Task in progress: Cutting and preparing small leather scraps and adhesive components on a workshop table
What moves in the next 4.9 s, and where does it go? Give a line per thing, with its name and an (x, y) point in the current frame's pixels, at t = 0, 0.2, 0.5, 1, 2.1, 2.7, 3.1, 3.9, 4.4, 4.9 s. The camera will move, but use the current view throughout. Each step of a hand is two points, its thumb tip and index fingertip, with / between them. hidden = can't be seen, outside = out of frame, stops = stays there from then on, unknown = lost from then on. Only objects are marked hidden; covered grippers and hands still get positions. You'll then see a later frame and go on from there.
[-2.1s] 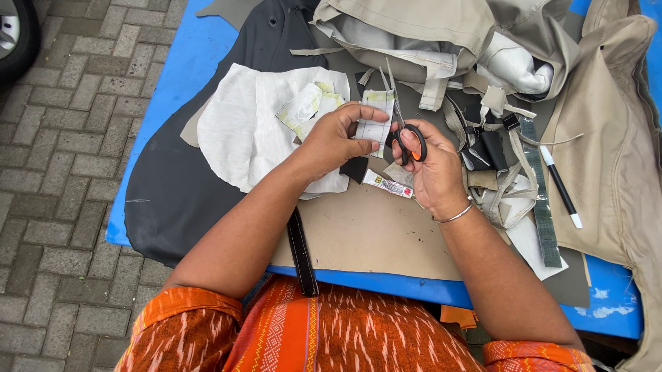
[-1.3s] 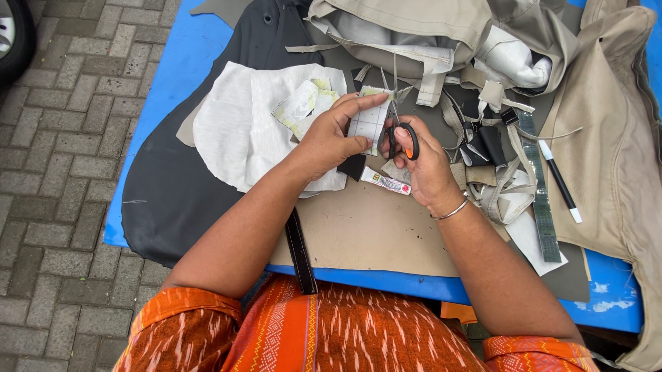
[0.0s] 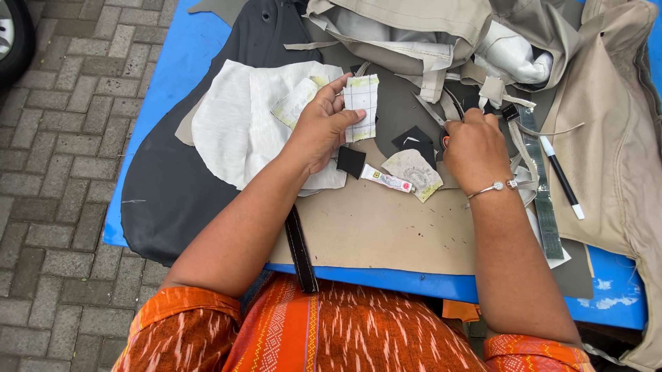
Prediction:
black patch with grid backing: (361, 107) (363, 111) (375, 118) (389, 133) (383, 140) (379, 126) (382, 125) (378, 145) (385, 141) (364, 133)
left hand: (365, 114)/(351, 77) (367, 112)/(362, 86) (374, 121)/(376, 107) (383, 124)/(393, 130) (383, 126)/(386, 131) (377, 120)/(377, 114) (381, 117)/(382, 113) (378, 124)/(388, 123) (378, 127)/(381, 123) (351, 96)/(363, 101)
right hand: (451, 143)/(447, 129) (446, 136)/(441, 122) (381, 143)/(382, 138) (399, 126)/(407, 121) (396, 130)/(396, 140) (411, 117)/(404, 124) (390, 131)/(398, 128) (384, 139)/(386, 137) (389, 132)/(394, 134) (380, 143)/(379, 142)

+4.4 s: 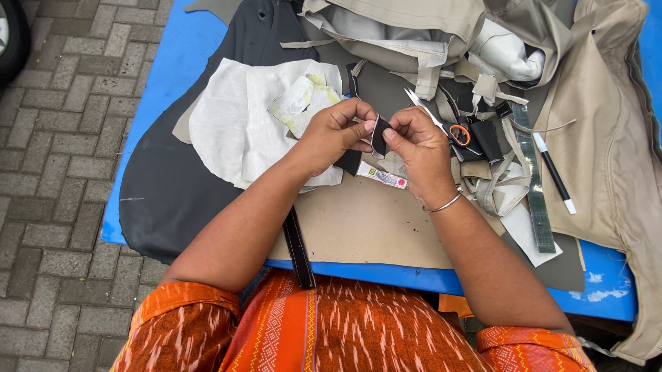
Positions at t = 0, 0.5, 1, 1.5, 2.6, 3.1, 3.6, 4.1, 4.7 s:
black patch with grid backing: (381, 135) (360, 128) (335, 109) (333, 112) (304, 108) (304, 108) (304, 108) hidden hidden
small black square patch: (349, 162) (349, 162) (349, 162) (349, 154) (380, 123) (380, 128) (380, 148) (320, 108) (314, 109)
left hand: (374, 122)/(377, 119) (347, 91)/(359, 96) (332, 95)/(318, 55) (345, 104)/(343, 74) (387, 146)/(380, 111) (374, 131)/(373, 125) (372, 147)/(380, 133) (311, 121)/(312, 111) (366, 142)/(375, 128)
right hand: (385, 128)/(390, 129) (376, 138)/(375, 137) (394, 128)/(395, 119) (349, 170)/(350, 142) (386, 125)/(389, 101) (386, 137)/(389, 123) (406, 124)/(394, 124) (469, 102)/(477, 96) (444, 106)/(447, 92)

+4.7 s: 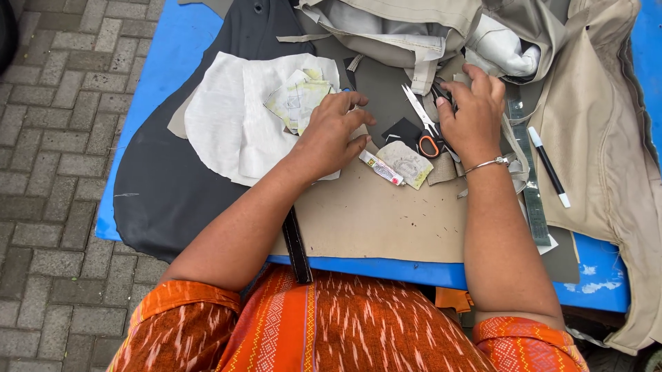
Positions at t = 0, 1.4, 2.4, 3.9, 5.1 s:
olive-brown leather patch: hidden (385, 114) (384, 110) (361, 77) (380, 101)
left hand: (364, 137)/(373, 123) (383, 123)/(378, 124) (375, 117)/(370, 120) (338, 80)/(336, 80) (369, 113)/(371, 98)
right hand: (441, 101)/(444, 88) (392, 124)/(392, 114) (405, 116)/(401, 118) (428, 105)/(431, 78) (401, 111)/(402, 95)

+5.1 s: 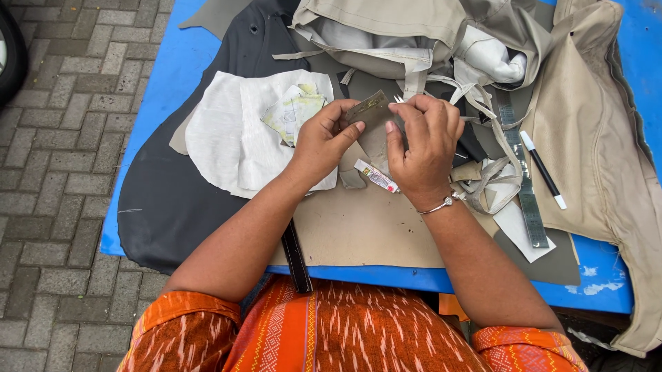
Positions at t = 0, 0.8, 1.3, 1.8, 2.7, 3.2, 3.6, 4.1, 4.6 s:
olive-brown leather patch: (367, 112) (379, 136) (317, 112) (319, 106) stops
rounded beige patch: (384, 165) (384, 165) (384, 165) (384, 165) (371, 142) (361, 145) (345, 123) (290, 112) (290, 112)
black angular patch with pale backing: hidden hidden hidden (391, 162) (389, 146) (388, 134) (380, 133) (381, 125) (386, 126)
left hand: (360, 124)/(361, 109) (366, 135)/(371, 128) (313, 117)/(305, 77) (357, 150)/(358, 132) (379, 145)/(380, 123) (370, 124)/(370, 114) (343, 105)/(341, 94) (366, 122)/(363, 103) (378, 140)/(380, 128)
right hand: (390, 121)/(390, 106) (413, 108)/(403, 110) (375, 165)/(376, 140) (391, 177)/(386, 158) (399, 123)/(398, 121) (382, 133)/(382, 117) (392, 127)/(387, 118) (398, 119)/(400, 104) (387, 127)/(397, 102)

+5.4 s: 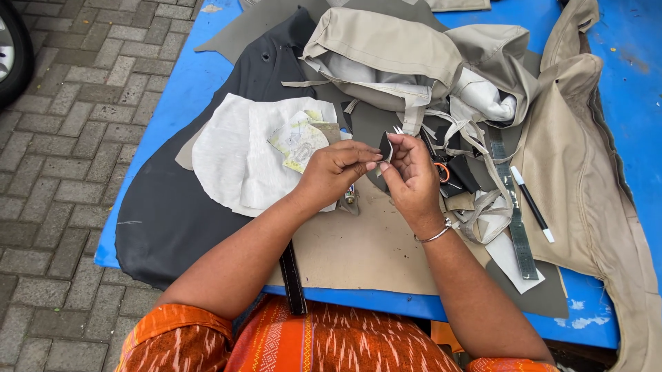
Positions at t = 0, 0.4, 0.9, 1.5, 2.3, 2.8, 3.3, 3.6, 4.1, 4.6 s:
black angular patch with pale backing: (386, 148) (377, 143) (325, 130) (306, 143) (306, 143) (306, 143) hidden hidden hidden hidden
black rectangular patch with grid backing: (394, 183) (394, 183) (396, 180) (386, 149) (389, 146) (388, 151) (366, 129) (317, 140) hidden hidden
left hand: (374, 163)/(381, 159) (346, 131)/(353, 127) (328, 135)/(327, 104) (372, 156)/(373, 147) (379, 158)/(384, 149) (378, 161)/(377, 153) (326, 119)/(327, 117) (308, 131)/(309, 113) (347, 146)/(346, 133) (357, 157)/(357, 145)
right hand: (385, 162)/(392, 137) (394, 157)/(405, 133) (404, 180)/(397, 165) (388, 154)/(404, 138) (392, 156)/(396, 148) (387, 160)/(388, 158) (390, 163)/(389, 162) (448, 138)/(449, 132) (444, 165)/(441, 156) (476, 148)/(471, 140)

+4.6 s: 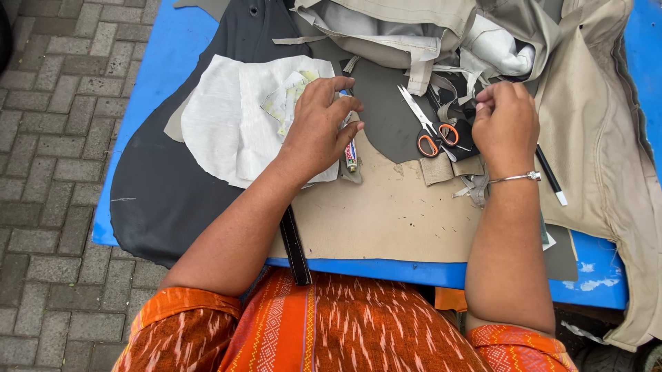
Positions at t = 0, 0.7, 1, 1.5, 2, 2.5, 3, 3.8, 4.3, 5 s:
black leather rectangle: hidden hidden hidden hidden (390, 115) (380, 119) (361, 107) (370, 111) (384, 126) (374, 110)
black strip with white edging: hidden hidden (467, 140) (483, 114) (402, 105) (375, 143) (379, 146) hidden hidden hidden
folded black leather scrap: hidden hidden hidden (517, 77) (492, 108) stops
left hand: (359, 123)/(359, 109) (364, 128)/(367, 117) (364, 127)/(367, 116) (369, 132)/(367, 119) (390, 134)/(386, 108) (383, 128)/(381, 117) (358, 100)/(359, 85) (360, 117)/(361, 94) (379, 129)/(373, 93) (370, 123)/(361, 88)
right hand: (488, 109)/(483, 100) (450, 112)/(452, 89) (483, 117)/(473, 109) (492, 117)/(499, 98) (422, 118)/(412, 112) (409, 124)/(404, 117) (412, 120)/(404, 120) (368, 147)/(368, 138) (369, 155)/(367, 150) (383, 121)/(379, 103)

